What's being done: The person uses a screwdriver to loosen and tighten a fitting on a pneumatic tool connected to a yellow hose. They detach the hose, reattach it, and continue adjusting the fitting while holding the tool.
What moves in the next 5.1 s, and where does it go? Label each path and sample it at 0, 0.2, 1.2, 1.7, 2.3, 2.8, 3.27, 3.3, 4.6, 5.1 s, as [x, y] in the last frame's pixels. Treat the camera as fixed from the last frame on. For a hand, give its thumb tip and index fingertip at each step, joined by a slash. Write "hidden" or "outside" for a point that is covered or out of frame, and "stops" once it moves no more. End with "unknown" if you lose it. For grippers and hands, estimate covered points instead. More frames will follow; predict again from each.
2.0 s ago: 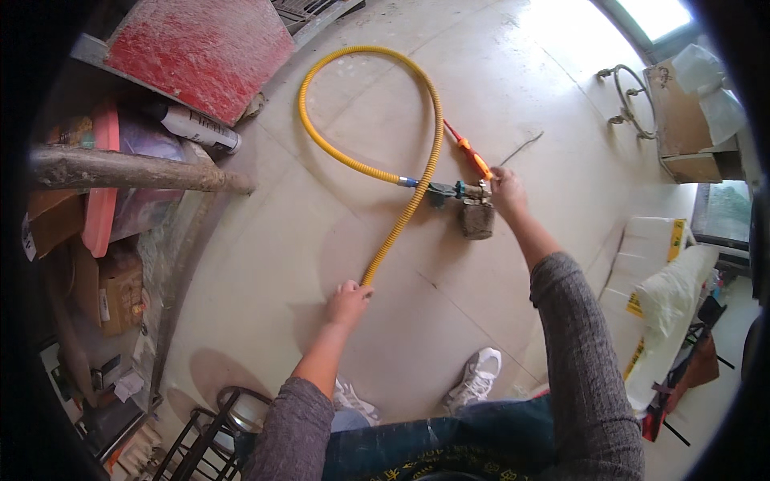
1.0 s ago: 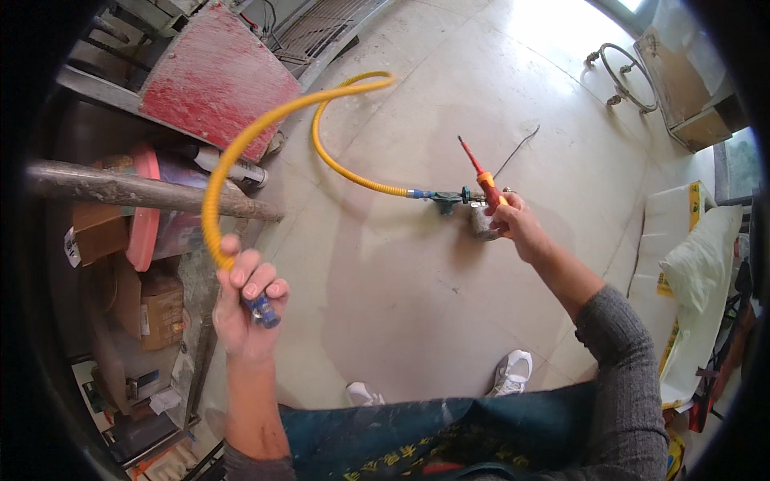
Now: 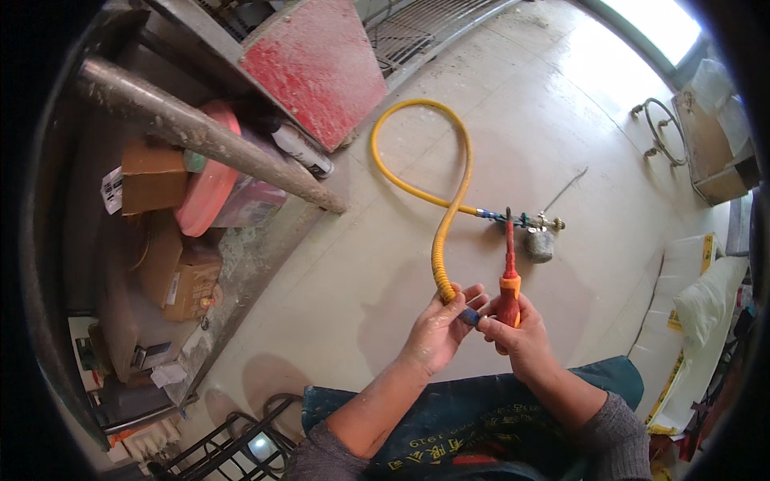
yellow corrugated hose: [423, 102] [439, 101] [444, 169] [424, 185] [413, 199] [404, 200] [391, 200] [391, 200] stops
red and yellow screwdriver: [510, 279] [521, 287] [573, 302] [539, 311] [535, 302] [515, 309] [489, 311] [487, 310] [476, 307] [474, 309]
metal regulator valve tool: [533, 228] [533, 228] [525, 257] [506, 271] [474, 247] [466, 251] [457, 254] stops
left hand: [458, 294]/[461, 283] [439, 295]/[440, 283] [475, 291]/[465, 288] [453, 305]/[447, 313] [439, 291]/[443, 310] [434, 298]/[446, 313] [429, 302]/[434, 309] stops
right hand: [483, 322]/[492, 305] [483, 330]/[487, 314] [526, 353]/[532, 328] [518, 347]/[517, 332] [514, 339]/[513, 320] [503, 339]/[503, 322] [492, 332]/[491, 322] stops

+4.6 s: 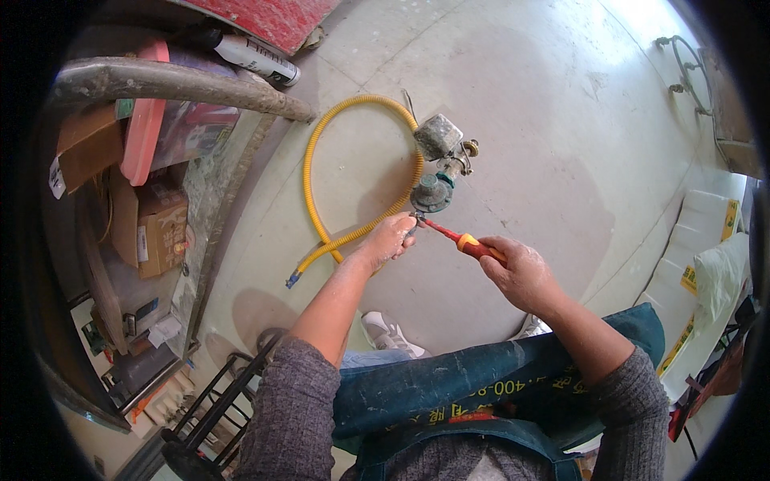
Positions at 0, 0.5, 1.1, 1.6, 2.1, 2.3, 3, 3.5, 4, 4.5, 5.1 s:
left hand: [414, 220]/[416, 230] [412, 220]/[422, 229] [411, 223]/[420, 231] [411, 223]/[405, 227] [408, 217]/[403, 222] stops
right hand: [485, 258]/[485, 247] [486, 259]/[483, 248] [483, 252]/[474, 246] [482, 254]/[471, 248] [476, 252]/[470, 237] [477, 252]/[469, 227] [474, 255]/[474, 255] [482, 265]/[485, 249] [489, 247]/[488, 228] [478, 253]/[474, 238] [467, 264]/[464, 255]

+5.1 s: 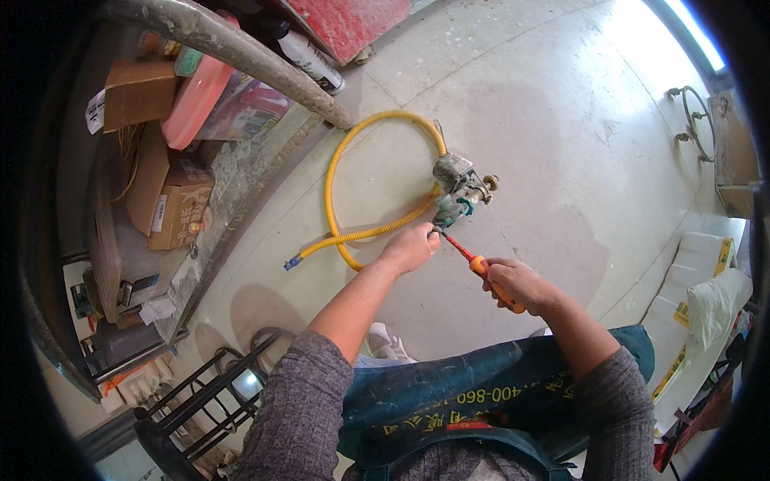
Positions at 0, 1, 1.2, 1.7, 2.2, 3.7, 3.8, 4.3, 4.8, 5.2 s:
red and yellow screwdriver: [479, 265] [476, 266] [481, 252] [474, 245] [473, 251] [473, 247] [474, 243] [476, 245] [509, 224] [486, 211]
left hand: [434, 236]/[428, 236] [433, 234]/[429, 236] [432, 232]/[428, 235] [453, 224]/[445, 240] [448, 231]/[437, 233] [433, 239]/[435, 222] [427, 243]/[422, 213] [427, 245]/[421, 214] [440, 241]/[433, 241] [442, 249]/[434, 252]
right hand: [484, 278]/[479, 272] [483, 280]/[475, 271] [497, 270]/[487, 247] [490, 260]/[484, 237] [489, 266]/[484, 241] [492, 259]/[490, 253] [497, 264]/[489, 244] [490, 263]/[489, 248] [489, 252]/[495, 245] [467, 199]/[467, 199]

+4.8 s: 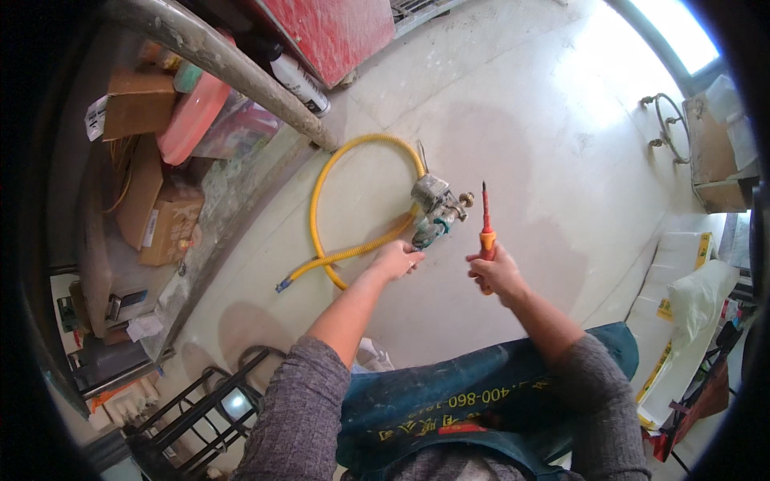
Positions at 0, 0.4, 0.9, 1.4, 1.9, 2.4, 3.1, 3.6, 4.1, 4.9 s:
yellow corrugated hose: [371, 137] [369, 138] [375, 134] [396, 109] [388, 109] [377, 109] [402, 97] [410, 98] [372, 95] [372, 97]
red and yellow screwdriver: [487, 237] [465, 226] [538, 215] [531, 236] [532, 175] [533, 244] [534, 233] [524, 230] [512, 259] [525, 258]
metal regulator valve tool: [437, 208] [435, 213] [514, 194] [503, 225] [509, 221] stops
small metal hose clamp: hidden hidden hidden [412, 213] hidden hidden [480, 237] [493, 247] hidden hidden
left hand: [422, 257]/[416, 257] [424, 264]/[417, 267] [422, 242]/[419, 244] [411, 223]/[434, 195] [460, 230]/[465, 187] [492, 277]/[501, 239] [469, 237]/[486, 236] [487, 251]/[499, 245] [489, 280]/[489, 292] [491, 290]/[485, 283]
right hand: [470, 264]/[475, 257] [447, 216]/[447, 216] [519, 200]/[518, 199] [508, 233]/[511, 234] [498, 241]/[501, 200] [488, 300]/[506, 266] [508, 258]/[516, 243] [497, 260]/[509, 238] [489, 297]/[498, 277] [495, 297]/[507, 276]

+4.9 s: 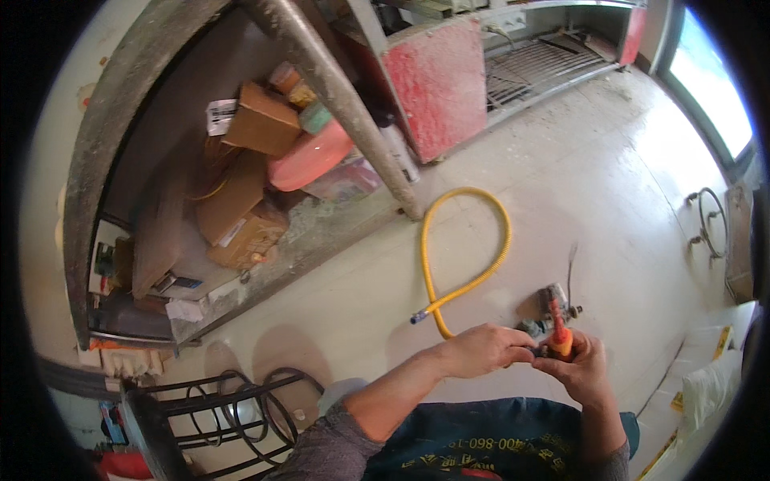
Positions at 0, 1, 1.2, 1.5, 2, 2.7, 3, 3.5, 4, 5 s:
yellow corrugated hose: [470, 190] [496, 200] [501, 201] [496, 205] [499, 203] [497, 197] [487, 200] [472, 189] [473, 196] [444, 246]
red and yellow screwdriver: [561, 335] [574, 321] [567, 334] [583, 333] [610, 306] [591, 317] [597, 327] [585, 326] [572, 325] [544, 343]
small metal hose clamp: hidden [549, 341] [545, 349] [553, 356] [589, 316] [576, 332] [582, 341] [573, 341] hidden hidden
left hand: [530, 357]/[526, 352] [527, 358]/[526, 334] [527, 354]/[525, 349] [523, 363]/[527, 370] [467, 280]/[465, 267] [459, 273]/[458, 285] [501, 246]/[507, 262] [451, 324]/[449, 324] [476, 337]/[477, 340] [489, 371]/[484, 359]
right hand: [532, 363]/[544, 349] [540, 355]/[549, 336] [537, 366]/[545, 344] [546, 373]/[549, 350] [576, 322]/[584, 312] [565, 341]/[576, 324] [569, 349]/[580, 333] [561, 350]/[572, 333] [554, 352]/[564, 332] [536, 367]/[549, 346]

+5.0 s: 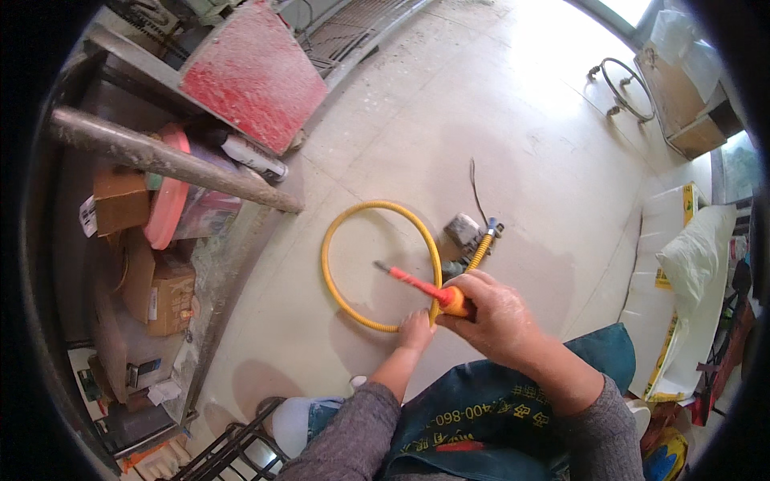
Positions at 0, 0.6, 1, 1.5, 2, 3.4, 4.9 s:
yellow corrugated hose: [336, 224] [372, 273] [362, 292] [362, 292] [362, 292] [394, 231] [309, 228]
red and yellow screwdriver: [440, 295] [440, 304] [455, 297] [472, 294] [492, 273] [430, 285] [261, 316]
metal regulator valve tool: [466, 240] [466, 240] [475, 237] [478, 238] [490, 215] [304, 193] [107, 328]
left hand: [439, 324]/[429, 315] [466, 318]/[462, 305] [474, 243]/[452, 215] [475, 247]/[456, 218] [493, 222]/[473, 195] [321, 215]/[304, 209] [105, 323]/[100, 310]
right hand: [443, 323]/[449, 296] [444, 329]/[448, 301] [456, 324]/[463, 299] [469, 324]/[478, 299] [480, 304]/[483, 282] [413, 316]/[427, 296] [266, 342]/[271, 328]

